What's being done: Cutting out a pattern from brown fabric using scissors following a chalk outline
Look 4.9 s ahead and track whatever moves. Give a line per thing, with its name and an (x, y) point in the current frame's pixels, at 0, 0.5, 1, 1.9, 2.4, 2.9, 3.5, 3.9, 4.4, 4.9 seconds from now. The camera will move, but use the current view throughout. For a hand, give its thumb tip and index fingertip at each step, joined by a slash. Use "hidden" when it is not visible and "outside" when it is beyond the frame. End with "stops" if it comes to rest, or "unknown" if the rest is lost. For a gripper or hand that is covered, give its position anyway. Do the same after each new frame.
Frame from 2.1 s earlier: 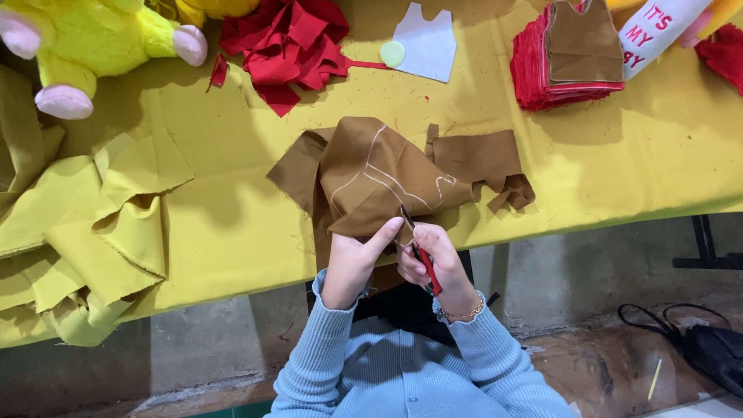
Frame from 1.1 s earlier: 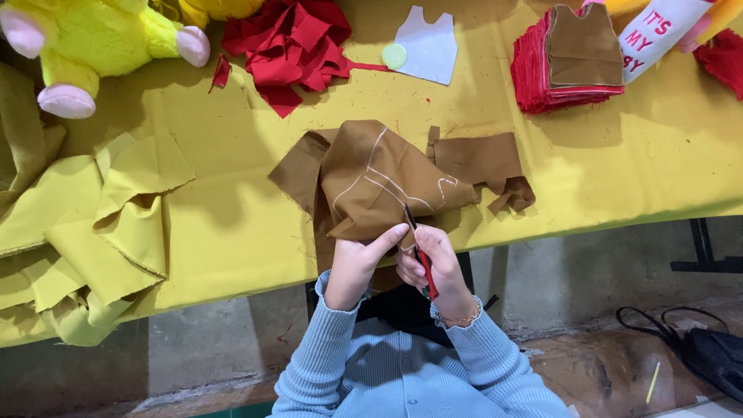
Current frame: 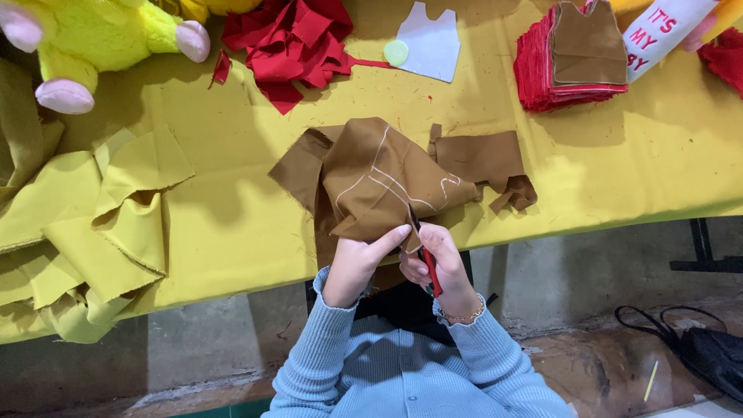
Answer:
red-handled scissors: (425, 251) (425, 250) (423, 252) (418, 257) (417, 257) (417, 256) (417, 254) (418, 252) (412, 228) (412, 228)
left hand: (410, 230)/(403, 212) (411, 233)/(403, 215) (409, 229)/(401, 212) (398, 222)/(378, 196) (401, 220)/(377, 193) (405, 217)/(383, 190) (408, 219)/(381, 192) (411, 219)/(384, 193) (401, 194)/(387, 167) (402, 202)/(389, 172)
right hand: (421, 227)/(418, 262) (421, 228)/(412, 256) (421, 229)/(411, 257) (415, 236)/(406, 261) (413, 237)/(404, 262) (414, 234)/(404, 258) (415, 232)/(406, 257) (416, 231)/(405, 255) (411, 203)/(400, 226) (411, 204)/(401, 226)

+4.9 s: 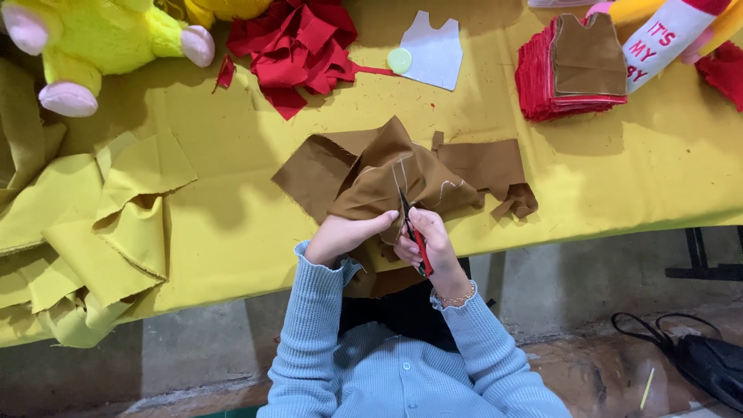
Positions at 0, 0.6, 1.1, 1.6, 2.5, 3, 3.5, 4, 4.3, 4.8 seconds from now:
left hand: (406, 209)/(392, 178) (405, 211)/(396, 179) (407, 211)/(398, 180) (408, 205)/(400, 181) (414, 212)/(405, 191) (415, 221)/(404, 197) (418, 223)/(407, 194) (403, 184)/(396, 179) (394, 191)/(390, 175) (399, 203)/(391, 184)

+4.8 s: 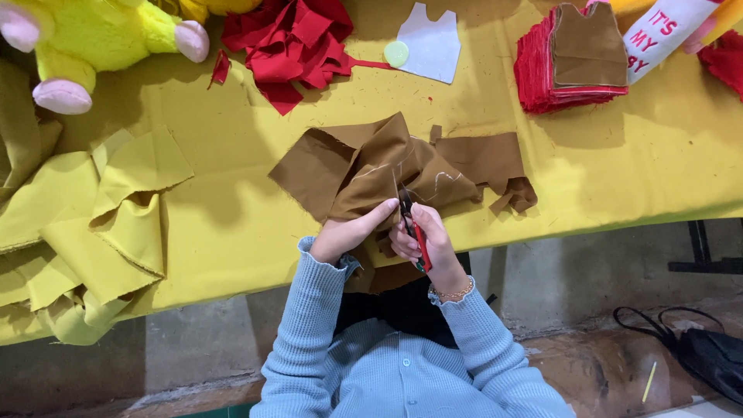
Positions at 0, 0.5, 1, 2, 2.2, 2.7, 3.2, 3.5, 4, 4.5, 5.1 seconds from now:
red-handled scissors: (414, 228) (413, 227) (429, 227) (430, 242) (423, 248) (408, 223) (407, 223) (440, 249) (414, 223) (414, 223) (412, 215)
left hand: (396, 198)/(388, 179) (390, 182)/(385, 170) (364, 179)/(374, 156) (353, 172)/(355, 151) (349, 182)/(355, 162) (378, 192)/(376, 165) (379, 185)/(381, 162) (361, 175)/(367, 171) (388, 190)/(389, 194) (395, 196)/(389, 191) (389, 195)/(389, 182)
right hand: (416, 203)/(400, 228) (412, 204)/(400, 227) (441, 207)/(417, 226) (423, 225)/(410, 233) (406, 223)/(394, 239) (404, 199)/(387, 218) (403, 199)/(389, 221) (424, 226)/(414, 245) (398, 195)/(391, 224) (407, 194)/(394, 224) (408, 187)/(391, 215)

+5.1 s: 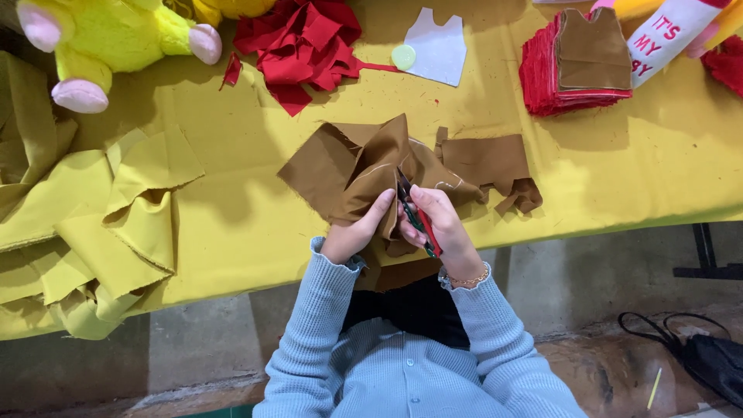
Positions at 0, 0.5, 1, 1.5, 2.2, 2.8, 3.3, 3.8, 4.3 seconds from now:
brown fabric with chalk outline: (377, 175) (377, 178) (377, 179) (377, 180) (378, 182) (385, 188) (377, 182) (339, 186) (370, 156)
red-handled scissors: (418, 215) (411, 219) (411, 221) (412, 220) (421, 224) (458, 245) (446, 201) (435, 203) (437, 202)
left hand: (396, 195)/(395, 182) (396, 202)/(395, 189) (399, 206)/(397, 194) (400, 209)/(401, 199) (352, 205)/(356, 196) (365, 184)/(374, 180) (368, 151)/(367, 152) (234, 88)/(259, 120) (356, 71)/(350, 59)
right hand: (414, 187)/(398, 215) (407, 192)/(396, 218) (407, 193)/(398, 220) (409, 192)/(396, 218) (413, 195)/(410, 222) (448, 228)/(433, 244) (447, 175)/(429, 186) (431, 193)/(396, 195) (431, 185)/(412, 186)

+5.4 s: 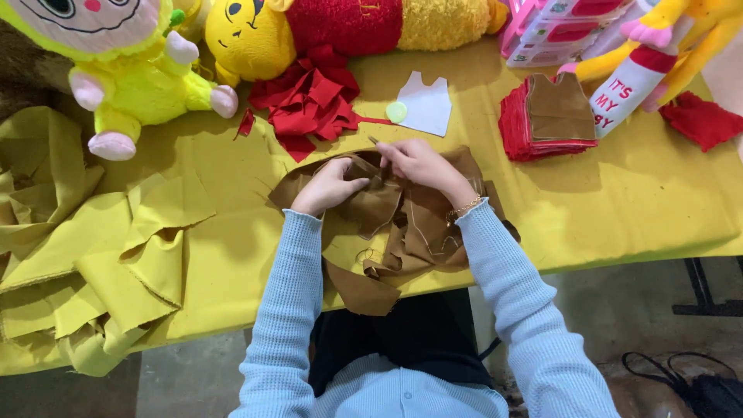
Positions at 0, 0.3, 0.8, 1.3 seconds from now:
left hand: (374, 180)/(371, 176) (363, 180)/(356, 183) (365, 160)/(378, 159) (374, 168)/(379, 165)
right hand: (383, 145)/(384, 171) (384, 164)/(390, 168) (384, 148)/(384, 152) (384, 147)/(382, 147)

